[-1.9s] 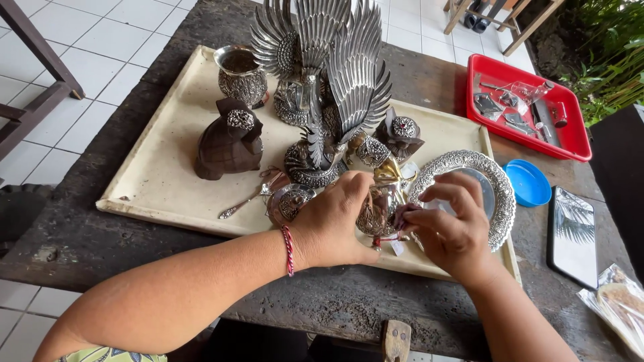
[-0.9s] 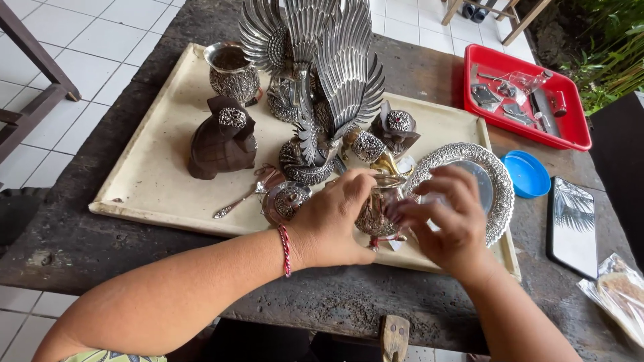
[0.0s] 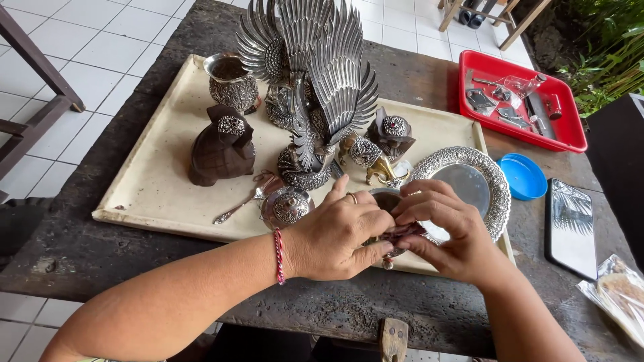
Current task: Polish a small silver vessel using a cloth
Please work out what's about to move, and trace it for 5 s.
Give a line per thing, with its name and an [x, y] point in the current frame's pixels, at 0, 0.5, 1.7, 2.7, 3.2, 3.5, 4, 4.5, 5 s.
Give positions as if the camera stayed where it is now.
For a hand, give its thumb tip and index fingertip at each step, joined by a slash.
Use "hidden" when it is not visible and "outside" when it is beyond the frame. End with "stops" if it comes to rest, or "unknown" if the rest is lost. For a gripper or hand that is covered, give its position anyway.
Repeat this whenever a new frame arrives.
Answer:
small ornate silver vessel: [385, 221] [389, 227] [392, 227] [386, 224] [387, 216] [385, 215] [380, 210] stops
maroon polishing cloth: [404, 233] [415, 235] [417, 238] [421, 225] [408, 224] [400, 220] [396, 224] [385, 230] [405, 218]
left hand: [392, 249]/[381, 236] [379, 238]/[386, 241] [384, 228]/[387, 234] [383, 265]/[395, 195] [386, 258]/[396, 188] [387, 255]/[388, 185] [383, 250]/[378, 167] [382, 249]/[378, 175] [382, 251]/[373, 170]
right hand: [399, 247]/[400, 226] [409, 244]/[400, 230] [412, 244]/[400, 234] [412, 235]/[401, 217] [398, 233]/[418, 226] [406, 221]/[411, 217] [393, 225]/[404, 218] [385, 233]/[394, 226] [397, 221]/[408, 220]

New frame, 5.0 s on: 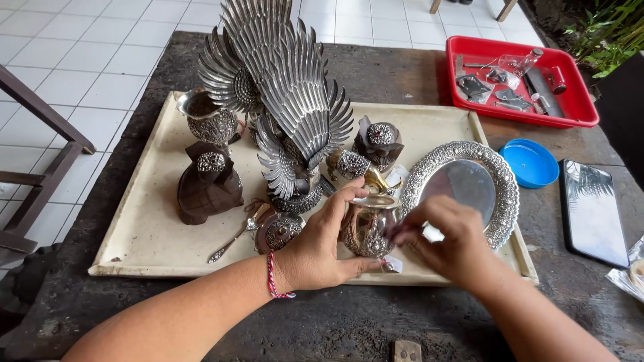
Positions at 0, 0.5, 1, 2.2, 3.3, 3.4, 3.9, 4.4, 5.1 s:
maroon polishing cloth: [401, 232] [387, 254] [402, 231] [379, 255] [386, 253] [399, 232] [372, 257] [394, 236] [388, 241]
right hand: [392, 237]/[405, 233] [382, 251]/[397, 245] [390, 231]/[410, 225] [368, 256]/[385, 249] [378, 251]/[388, 244] [388, 237]/[408, 228] [368, 262]/[380, 250] [385, 242]/[400, 235] [379, 249]/[392, 241]

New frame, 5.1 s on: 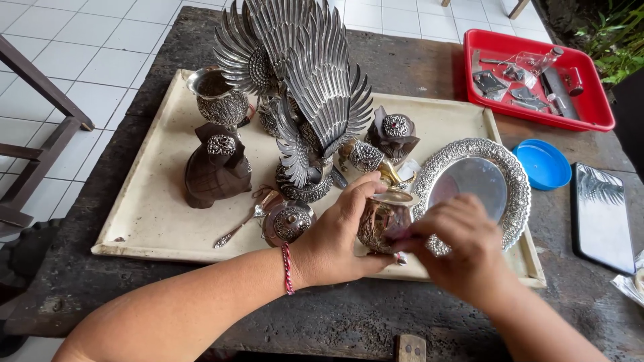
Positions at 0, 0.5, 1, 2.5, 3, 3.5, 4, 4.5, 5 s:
maroon polishing cloth: [401, 237] [396, 245] [410, 232] [396, 249] [417, 216] [398, 235] [409, 230] [416, 235] [405, 255]
right hand: [392, 245]/[406, 237] [389, 247]/[400, 239] [397, 241]/[419, 230] [389, 254]/[416, 204] [409, 244]/[448, 160] [388, 257]/[415, 176] [407, 236]/[405, 224] [408, 237]/[420, 225] [398, 243]/[406, 187]

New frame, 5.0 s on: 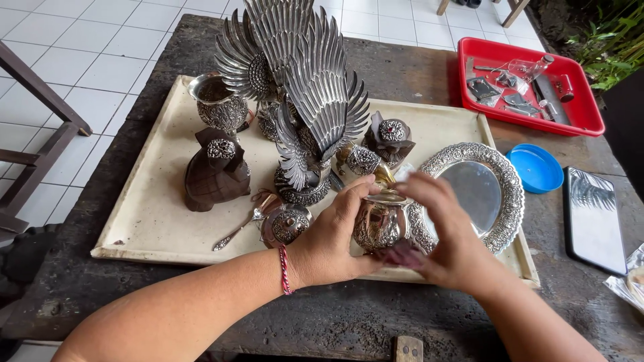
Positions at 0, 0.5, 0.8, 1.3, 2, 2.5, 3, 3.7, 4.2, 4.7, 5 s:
small ornate silver vessel: [381, 222] [383, 226] [383, 227] [383, 230] [384, 231] [385, 233] [380, 231] [380, 229] [383, 233] [381, 236] [385, 233]
maroon polishing cloth: [401, 255] [410, 248] [396, 256] [411, 249] [394, 244] [397, 252] [381, 268] [383, 258] [377, 238] [375, 240] [368, 239]
left hand: [392, 264]/[378, 188] [395, 264]/[382, 190] [395, 266]/[381, 192] [394, 268]/[382, 194] [391, 291]/[384, 194] [391, 276]/[383, 208] [391, 282]/[376, 197] [395, 276]/[380, 190] [393, 261]/[378, 213] [392, 261]/[381, 212] [385, 264]/[386, 212]
right hand: [395, 244]/[402, 189] [392, 254]/[399, 202] [384, 252]/[394, 202] [404, 255]/[396, 208] [385, 266]/[396, 201] [398, 264]/[387, 211] [406, 264]/[388, 202] [399, 253]/[389, 204] [397, 242]/[387, 210] [397, 248]/[387, 214] [399, 243]/[388, 211]

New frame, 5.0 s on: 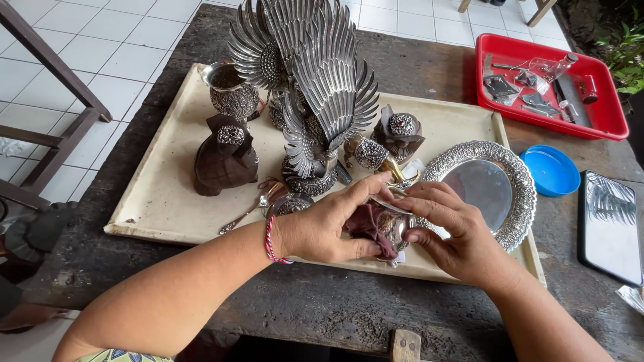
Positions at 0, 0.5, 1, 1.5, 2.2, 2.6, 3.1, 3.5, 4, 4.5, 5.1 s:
maroon polishing cloth: [370, 228] [370, 229] [369, 228] [368, 228] [385, 231] [379, 241] [382, 233] [379, 230] [380, 230] [377, 226] [368, 226]
left hand: [385, 253]/[389, 203] [383, 254]/[391, 171] [377, 251]/[387, 180] [377, 253]/[383, 187] [396, 255]/[386, 193] [395, 262]/[387, 177] [393, 263]/[383, 182] [391, 258]/[386, 185] [391, 263]/[386, 185] [385, 249]/[386, 189] [372, 245]/[384, 184]

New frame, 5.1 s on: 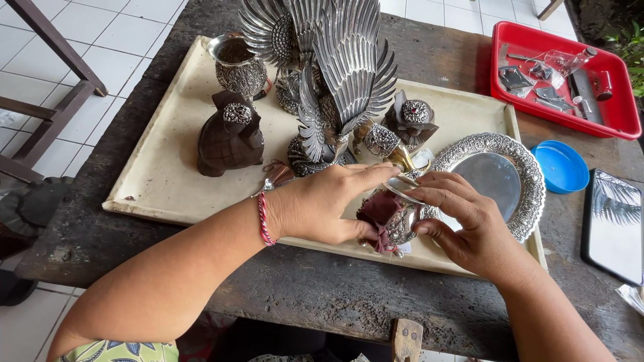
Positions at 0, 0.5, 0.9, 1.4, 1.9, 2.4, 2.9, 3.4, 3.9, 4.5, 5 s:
maroon polishing cloth: [378, 216] [378, 217] [376, 215] [382, 219] [378, 220] [378, 218] [376, 218] [381, 217] [390, 223] [392, 224] [385, 218]
left hand: [382, 236]/[398, 174] [383, 240]/[402, 174] [387, 231]/[403, 179] [392, 246]/[402, 177] [388, 241]/[400, 170] [389, 242]/[401, 162] [376, 235]/[397, 159] [388, 247]/[395, 170] [390, 255]/[398, 162] [399, 253]/[397, 162] [392, 243]/[397, 166]

